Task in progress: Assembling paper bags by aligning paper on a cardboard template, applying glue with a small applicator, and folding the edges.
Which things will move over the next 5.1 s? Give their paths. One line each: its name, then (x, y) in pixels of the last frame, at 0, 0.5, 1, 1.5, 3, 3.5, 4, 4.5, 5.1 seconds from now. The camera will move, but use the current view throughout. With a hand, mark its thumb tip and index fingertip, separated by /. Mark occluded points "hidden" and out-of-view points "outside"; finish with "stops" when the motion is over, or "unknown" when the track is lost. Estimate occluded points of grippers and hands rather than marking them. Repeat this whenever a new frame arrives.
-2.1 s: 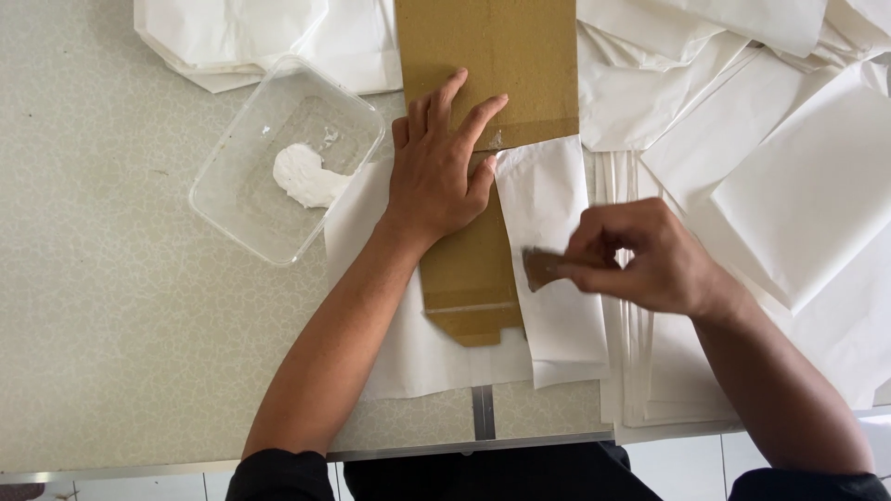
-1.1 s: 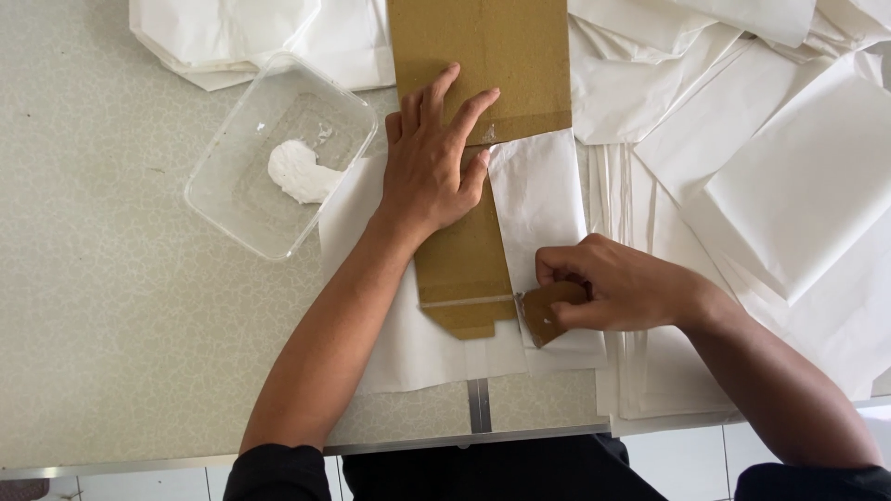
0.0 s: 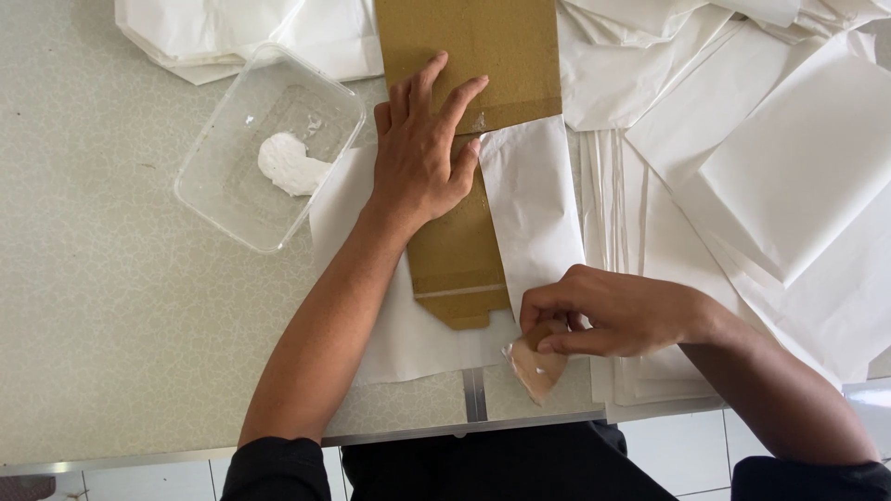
small brown glue applicator: (537, 363) (526, 309) (539, 315) (548, 389) (530, 209) (530, 263) (547, 367) (323, 156) (253, 139)
left hand: (473, 147)/(481, 82) (473, 146)/(482, 81) (474, 146)/(481, 82) (474, 146)/(482, 83) (472, 146)/(481, 81) (473, 148)/(482, 81) (474, 146)/(483, 80) (489, 137)/(454, 65) (484, 128)/(484, 70)
right hand: (535, 343)/(540, 341) (534, 308)/(535, 301) (549, 314)/(563, 308) (551, 378)/(568, 368) (545, 206)/(558, 203) (537, 267)/(561, 267) (546, 351)/(563, 352) (364, 142)/(350, 153) (277, 108)/(260, 136)

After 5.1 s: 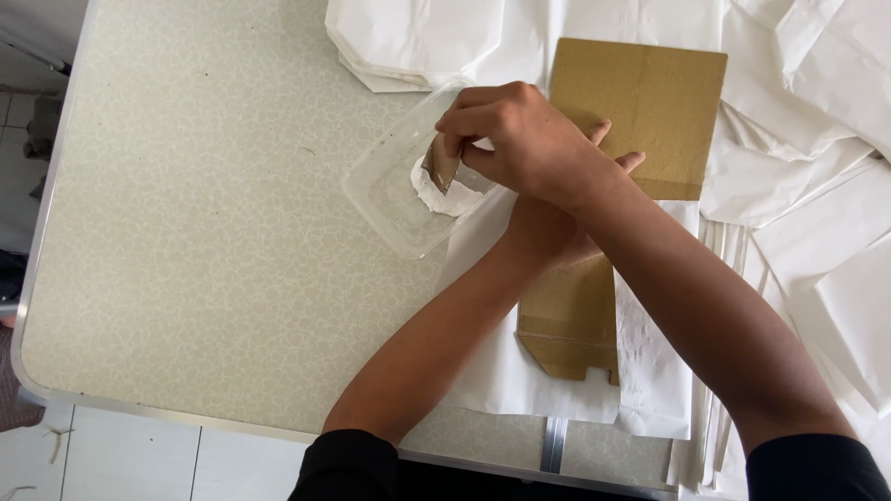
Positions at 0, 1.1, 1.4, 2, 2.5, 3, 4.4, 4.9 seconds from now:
small brown glue applicator: (443, 160) (657, 338) (645, 366) (660, 350) (635, 404) (653, 380) (632, 430) (595, 111)
left hand: (629, 198)/(643, 147) (613, 210)/(638, 156) (611, 211)/(640, 156) (612, 211)/(640, 155) (609, 211)/(642, 155) (609, 212)/(641, 156) (610, 211)/(638, 155) (611, 205)/(632, 153)
right hand: (472, 139)/(453, 159) (687, 343)/(683, 345) (665, 375)/(681, 393) (677, 362)/(680, 359) (646, 404)/(675, 413) (664, 390)/(657, 393) (652, 422)/(643, 422) (635, 107)/(639, 81)

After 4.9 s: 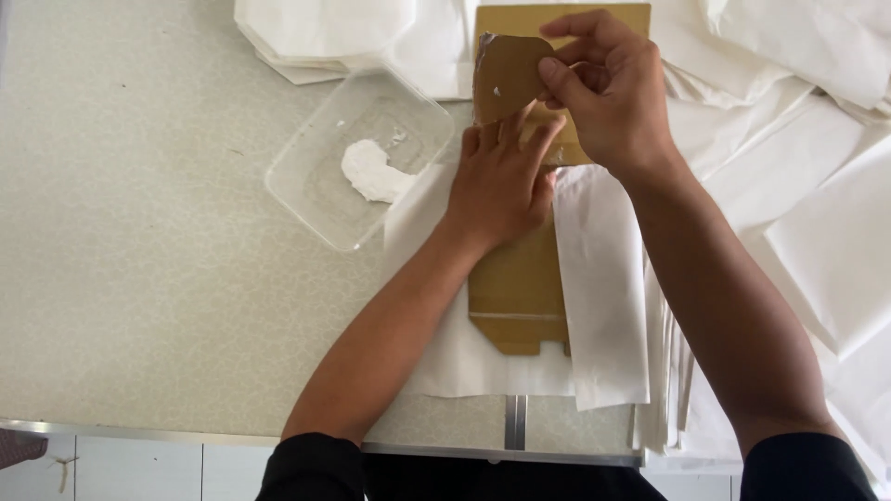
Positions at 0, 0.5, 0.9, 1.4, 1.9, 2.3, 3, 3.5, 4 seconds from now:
small brown glue applicator: (508, 75) (497, 64) (398, 113) (342, 141) (580, 229) (617, 327) (614, 362) (618, 419) (611, 385)
left hand: (547, 172)/(562, 116) (545, 175)/(553, 125) (545, 172)/(545, 137) (561, 172)/(564, 119) (547, 170)/(558, 116) (556, 179)/(564, 120) stops
right hand: (547, 66)/(546, 38) (503, 48)/(512, 13) (397, 106)/(371, 84) (342, 140)/(334, 124) (585, 274)/(597, 272) (620, 358)/(631, 366) (617, 347)/(628, 338) (613, 393)/(623, 391) (604, 364)/(625, 366)

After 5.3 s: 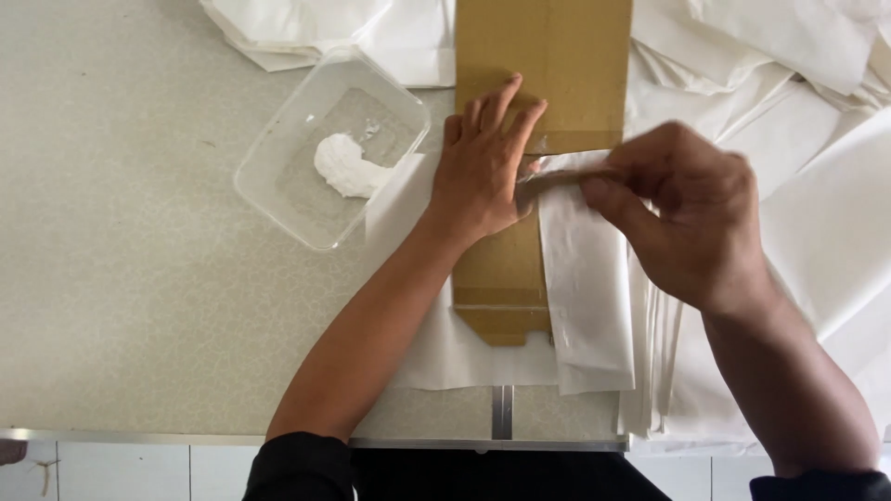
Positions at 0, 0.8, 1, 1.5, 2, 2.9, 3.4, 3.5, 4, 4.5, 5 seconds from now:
small brown glue applicator: (554, 182) (373, 94) stops
white paper sheet: (505, 276) (505, 276) (505, 276) (505, 276) (503, 271) (528, 279) (530, 275) (535, 276) stops
left hand: (529, 167)/(536, 110) (525, 154)/(532, 116) (523, 147)/(536, 108) (559, 143)/(551, 155) (529, 97)/(512, 147) (467, 189)/(489, 135) (520, 168)/(515, 157) (521, 163)/(518, 151) (531, 155)/(522, 131) (546, 163)/(539, 148) (542, 157)/(533, 144)
right hand: (579, 197)/(592, 183) (528, 72)/(516, 34) (616, 68)/(639, 26) (618, 64)/(627, 25) (465, 162)/(462, 156) (529, 153)/(500, 155) (600, 158)/(597, 139) (595, 160)/(593, 145) (580, 162)/(582, 157) (571, 162)/(576, 148) (570, 164)/(582, 156)

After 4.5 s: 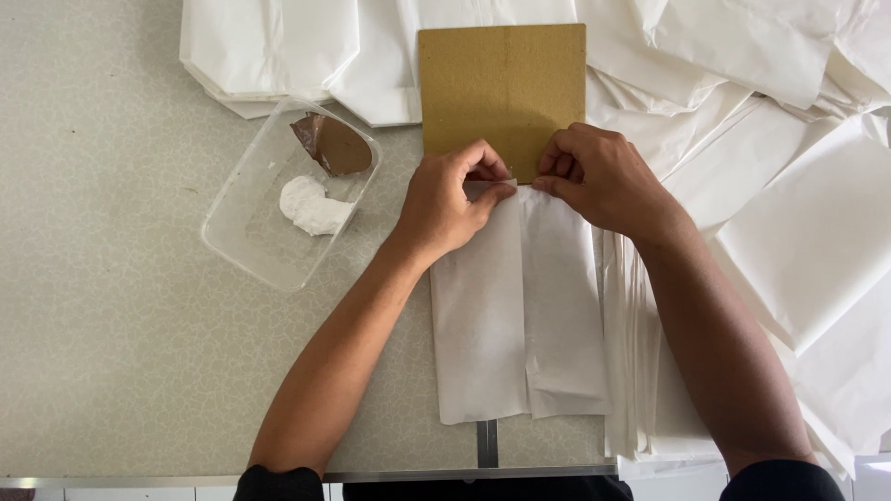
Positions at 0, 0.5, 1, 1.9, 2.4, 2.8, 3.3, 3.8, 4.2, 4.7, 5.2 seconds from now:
left hand: (515, 192)/(507, 178) (511, 186)/(501, 175) (504, 178)/(489, 166) (503, 176)/(487, 159) (507, 191)/(509, 183) (518, 188)/(517, 178) (513, 225)/(509, 199) (502, 225)/(512, 199) (502, 221)/(514, 181) (504, 226)/(508, 161) (500, 205)/(513, 155)
right hand: (543, 187)/(547, 174) (541, 191)/(553, 182) (558, 197)/(557, 190) (542, 188)/(550, 187) (539, 189)/(552, 184) (535, 188)/(550, 180) (535, 188)/(550, 178) (516, 244)/(550, 181) (542, 194)/(551, 173) (515, 173)/(532, 153) (341, 168)/(339, 110)

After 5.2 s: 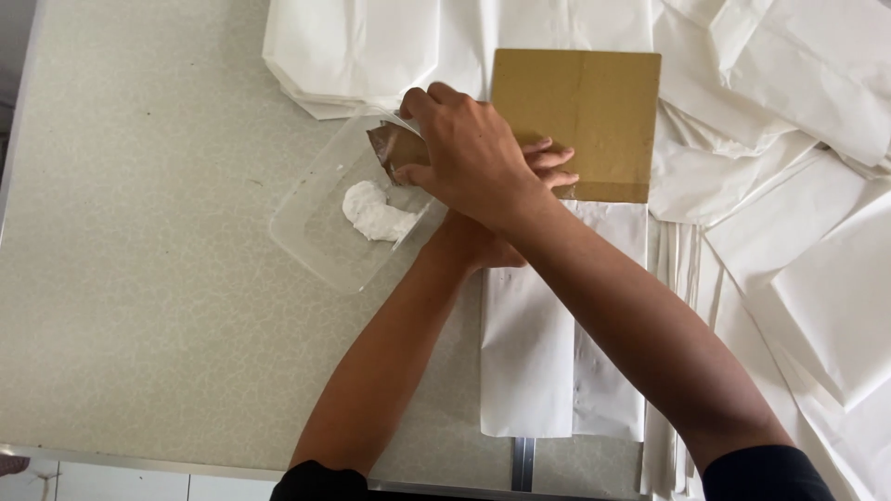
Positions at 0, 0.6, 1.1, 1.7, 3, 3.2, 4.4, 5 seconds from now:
small brown glue applicator: (397, 150) (513, 110) (578, 177) (573, 209) (562, 256) (548, 283) (543, 324) (551, 304)
white paper sheet: (560, 324) (560, 324) (560, 324) (560, 324) (548, 297) stops
brown cardboard template: (572, 186) (572, 186) (572, 186) (572, 186) (554, 165) stops
left hand: (557, 227)/(574, 179) (528, 210)/(542, 191) (518, 191)/(555, 164) (520, 191)/(554, 165) (520, 188)/(544, 155) (543, 210)/(544, 141) stops
right hand: (407, 175)/(414, 119) (518, 146)/(524, 118) (594, 196)/(610, 188) (587, 227)/(604, 216) (583, 278)/(601, 271) (566, 294)/(588, 288) (553, 345)/(583, 342) (564, 321)/(597, 311)

